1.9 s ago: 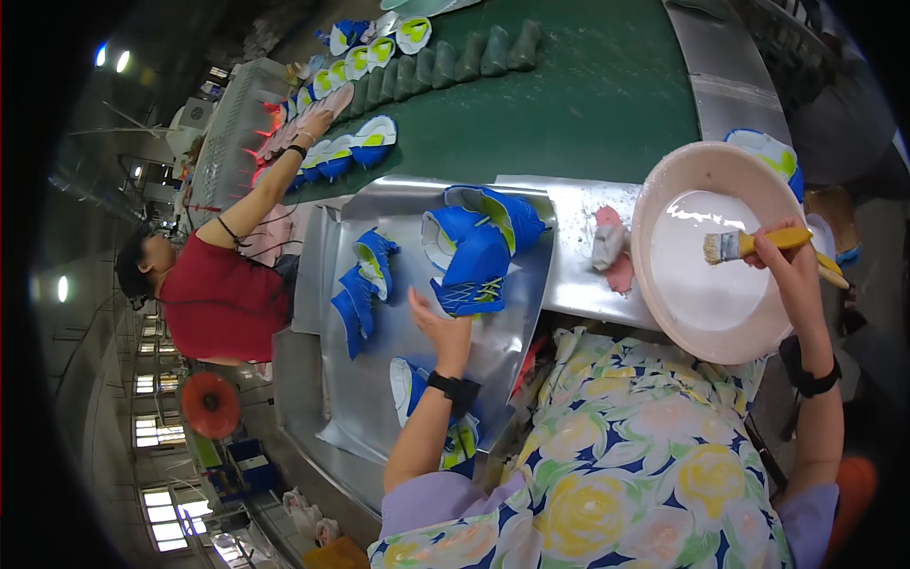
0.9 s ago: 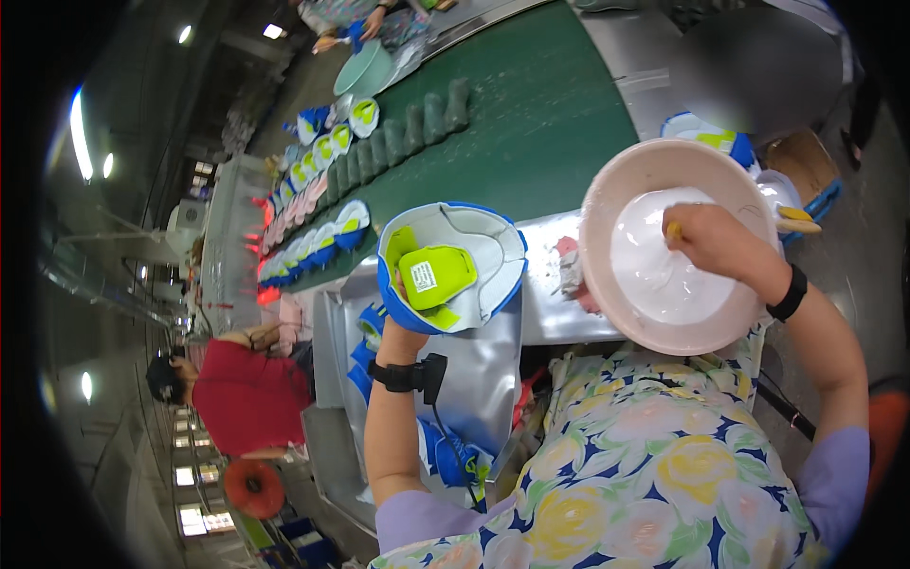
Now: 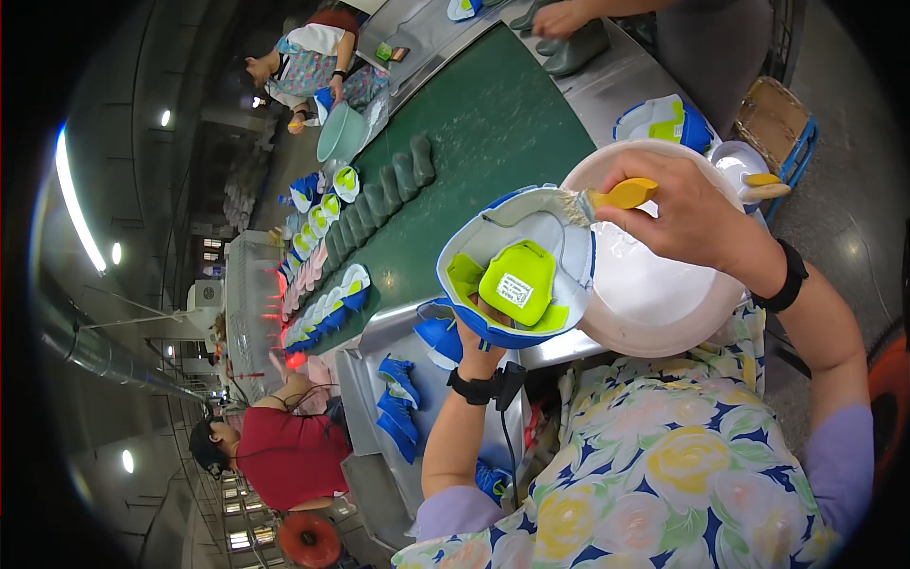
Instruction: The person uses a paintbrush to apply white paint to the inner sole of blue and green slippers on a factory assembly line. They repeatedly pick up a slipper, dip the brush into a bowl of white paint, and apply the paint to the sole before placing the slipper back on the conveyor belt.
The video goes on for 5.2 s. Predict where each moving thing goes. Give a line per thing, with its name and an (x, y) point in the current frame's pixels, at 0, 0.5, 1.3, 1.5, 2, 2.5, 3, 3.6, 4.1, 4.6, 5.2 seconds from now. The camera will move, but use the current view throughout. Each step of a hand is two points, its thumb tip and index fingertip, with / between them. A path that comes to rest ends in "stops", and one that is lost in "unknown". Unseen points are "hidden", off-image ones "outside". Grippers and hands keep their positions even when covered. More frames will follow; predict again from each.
yellow-handled paintbrush: (609, 199) (607, 211) (605, 210) (600, 228) (608, 228) (555, 222) (542, 254) (553, 200) (637, 231) (649, 237) (646, 243)
blue and green shoe upper: (515, 267) (505, 265) (529, 262) (518, 267) (501, 246) (551, 289) (549, 303) (553, 286) (420, 257) (351, 255) (351, 255)
left hand: (491, 291)/(487, 266) (491, 291)/(482, 271) (489, 290)/(473, 266) (490, 295)/(472, 273) (481, 259)/(466, 235) (490, 255)/(538, 231) (501, 252)/(547, 230) (496, 253)/(522, 234) (408, 285)/(406, 275) (350, 299)/(343, 295) (419, 373)/(414, 363)
right hand: (607, 215)/(620, 196) (597, 217)/(612, 208) (596, 211)/(603, 213) (586, 232)/(599, 231) (602, 231)/(605, 219) (561, 244)/(562, 223) (542, 272)/(538, 253) (562, 217)/(573, 195) (642, 226)/(645, 219) (652, 229)/(656, 222) (642, 243)/(648, 236)

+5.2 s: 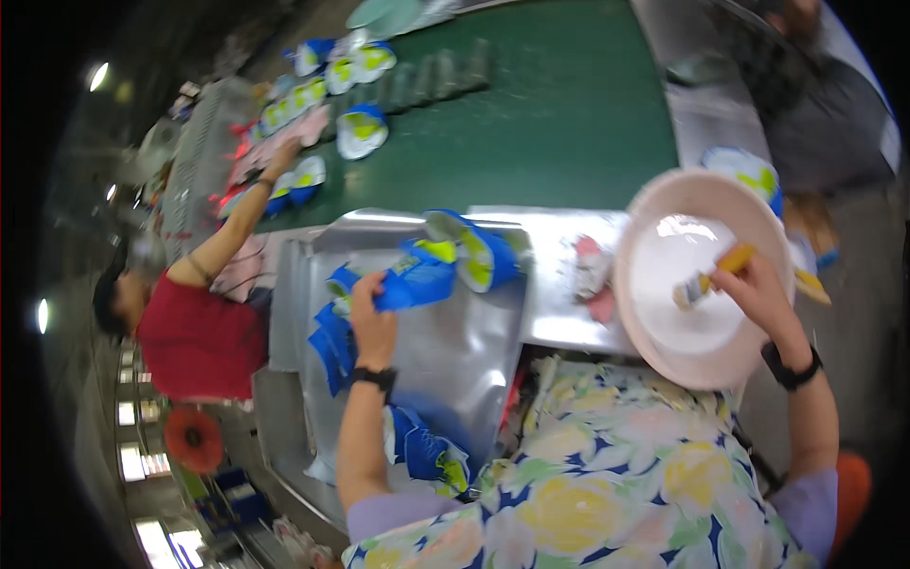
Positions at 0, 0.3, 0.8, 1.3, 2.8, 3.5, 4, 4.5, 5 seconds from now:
yellow-handled paintbrush: (714, 276) (669, 265) (719, 268) (754, 204) (737, 198) (712, 222) (709, 229) (707, 257) (648, 286)
blue and green shoe upper: (417, 277) (437, 308) (409, 274) (629, 230) (629, 248) (377, 153) (350, 163) stops
blue and green shoe upper: (476, 252) (476, 252) (476, 252) (476, 252) (476, 252) (476, 252) (476, 252) (450, 243) (470, 287)
left hand: (385, 307)/(386, 294) (411, 316)/(399, 314) (391, 271)/(393, 267) (587, 194)/(607, 178) (611, 197)/(630, 189) (366, 169)/(360, 159) (374, 205)/(372, 194) (460, 269)/(460, 252) (455, 313)/(464, 284)
right hand: (713, 274)/(717, 270) (664, 278)/(670, 270) (717, 280)/(726, 270) (750, 216)/(758, 206) (735, 214)/(749, 203) (722, 219)/(727, 214) (719, 220)/(721, 221) (706, 260)/(714, 254) (649, 296)/(654, 284)

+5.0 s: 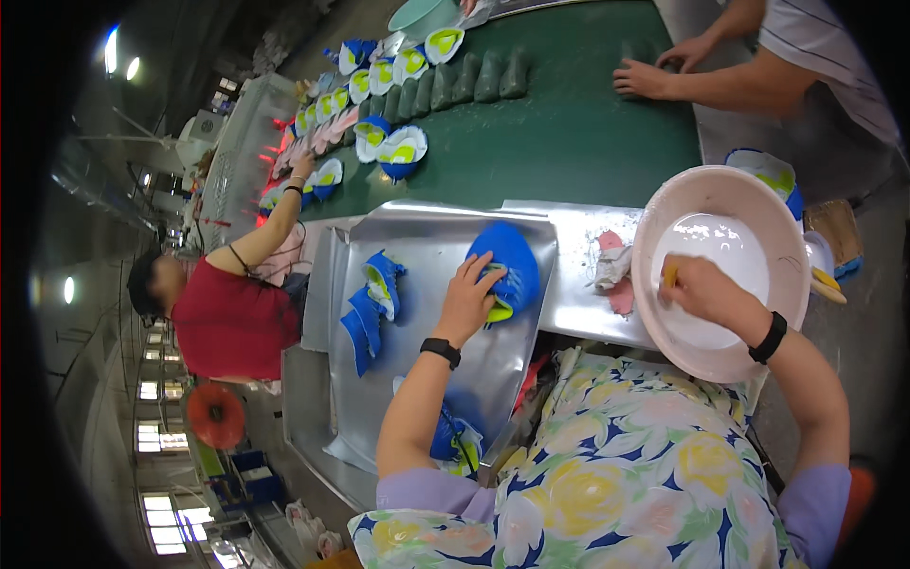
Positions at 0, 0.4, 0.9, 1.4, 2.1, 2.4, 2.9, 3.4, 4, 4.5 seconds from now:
yellow-handled paintbrush: (668, 277) (752, 221) (761, 215) (757, 227) (745, 216) (739, 197) (737, 227) (731, 238) (731, 249) (698, 287)
blue and green shoe upper: (502, 270) (559, 224) (664, 210) (645, 181) (659, 243) (640, 209) (435, 138) (396, 157) stops
blue and green shoe upper: (382, 282) (382, 282) (382, 282) (382, 282) (382, 282) (382, 282) (382, 282) (389, 294) (429, 265) (493, 298)
left hand: (486, 295)/(496, 267) (523, 210)/(534, 193) (626, 193)/(638, 173) (617, 184)/(617, 159) (623, 196)/(647, 196) (596, 187)/(607, 169) (434, 152)/(426, 143) (378, 248)/(362, 251) (408, 275)/(393, 253) (463, 306)/(475, 273)
right hand: (669, 287)/(674, 276) (751, 231)/(760, 223) (754, 213)/(763, 223) (753, 227)/(754, 227) (738, 220)/(749, 209) (732, 197)/(745, 193) (743, 225)/(748, 218) (741, 233)/(745, 231) (733, 251)/(740, 252) (694, 291)/(702, 284)

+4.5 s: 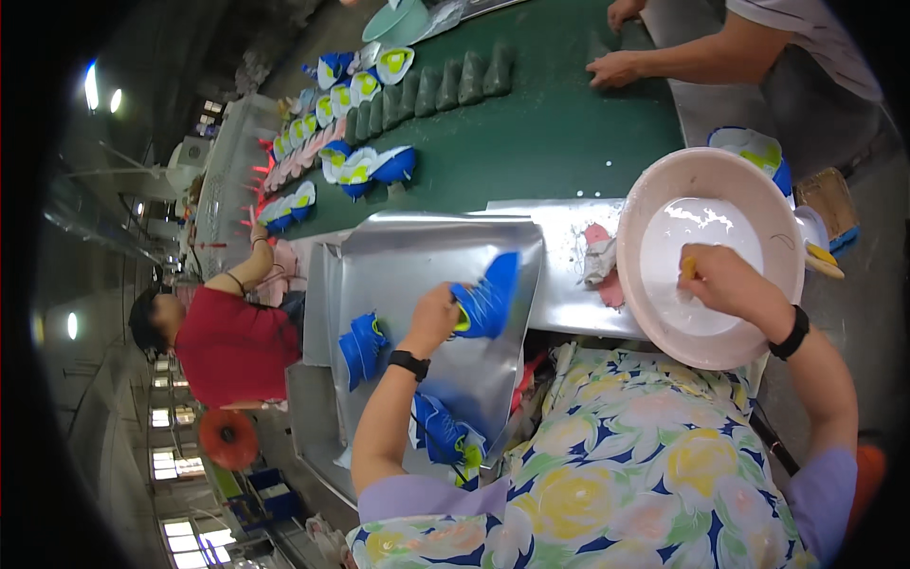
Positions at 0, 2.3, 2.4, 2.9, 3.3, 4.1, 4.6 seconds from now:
yellow-handled paintbrush: (688, 273) (708, 174) (703, 176) (715, 205) (732, 211) (728, 246) (673, 281)
blue and green shoe upper: (483, 299) (577, 185) (550, 171) (411, 152) (387, 159) stops
blue and green shoe upper: (368, 341) (368, 341) (368, 341) (368, 341) (368, 341) (452, 270) (436, 279)
left hand: (455, 309)/(464, 275) (536, 197)/(539, 172) (525, 202)/(520, 174) (416, 167)/(406, 160) (357, 286)/(329, 287) (449, 332)/(448, 320) (433, 301)/(441, 277)
right hand: (684, 278)/(692, 270) (706, 173)/(719, 173) (704, 173)/(716, 173) (723, 199)/(727, 194) (736, 199)/(739, 200) (734, 241)/(737, 235) (671, 293)/(676, 281)

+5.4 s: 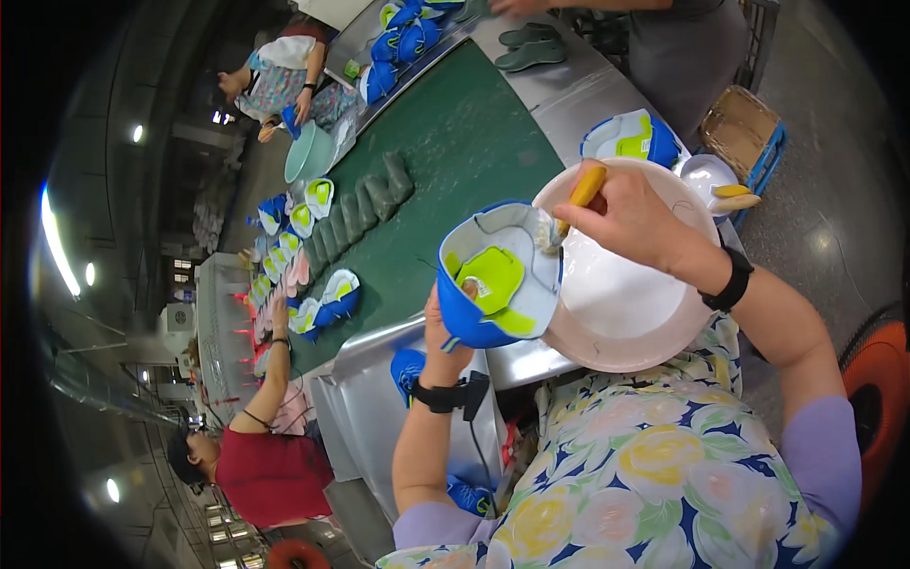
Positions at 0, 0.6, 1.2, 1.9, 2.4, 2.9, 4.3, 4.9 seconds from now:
yellow-handled paintbrush: (574, 203) (586, 218) (563, 209) (586, 214) (607, 207) (559, 263) (575, 237) (571, 205)
blue and green shoe upper: (499, 276) (499, 273) (517, 296) (363, 271) (332, 299) stops
blue and green shoe upper: (409, 373) (409, 373) (409, 373) (409, 373) (409, 373) (416, 382) (540, 308) (529, 292)
left hand: (473, 286)/(467, 259) (455, 275)/(487, 265) (506, 283)/(507, 256) (372, 280)/(367, 276) (327, 320)/(320, 310) (408, 386)/(405, 371) (511, 263)/(537, 250) (491, 264)/(514, 247)
right hand: (564, 214)/(581, 204) (586, 232)/(589, 215) (563, 221)/(576, 204) (590, 207)/(592, 197) (607, 195)/(614, 194) (555, 270)/(564, 263) (576, 255)/(579, 234) (569, 222)/(585, 204)

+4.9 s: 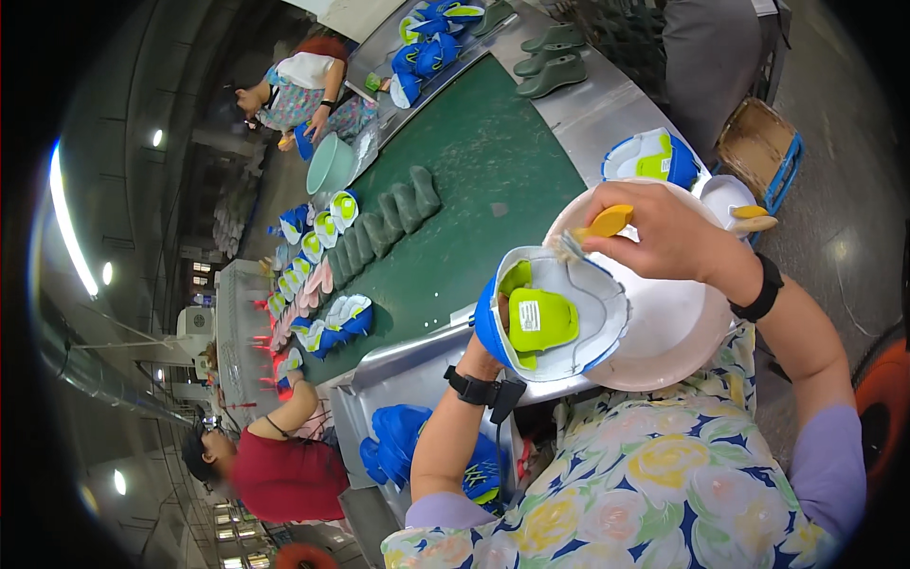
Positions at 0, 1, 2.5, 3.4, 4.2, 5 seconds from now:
yellow-handled paintbrush: (594, 230) (626, 246) (588, 314) (606, 215) (611, 234) (562, 241)
blue and green shoe upper: (552, 313) (377, 307) (360, 313) stops
blue and green shoe upper: hidden hidden (460, 375) (523, 295) (494, 268) (541, 314)
left hand: (515, 284)/(537, 267) (373, 329)/(360, 330) (478, 391)/(475, 366) (467, 304)/(493, 268) (473, 274)/(490, 265) (487, 301)/(522, 282)
right hand: (592, 248)/(607, 230) (628, 238)/(632, 234) (592, 324)/(597, 311) (599, 224)/(612, 213) (608, 242)/(614, 226) (563, 261)/(572, 242)

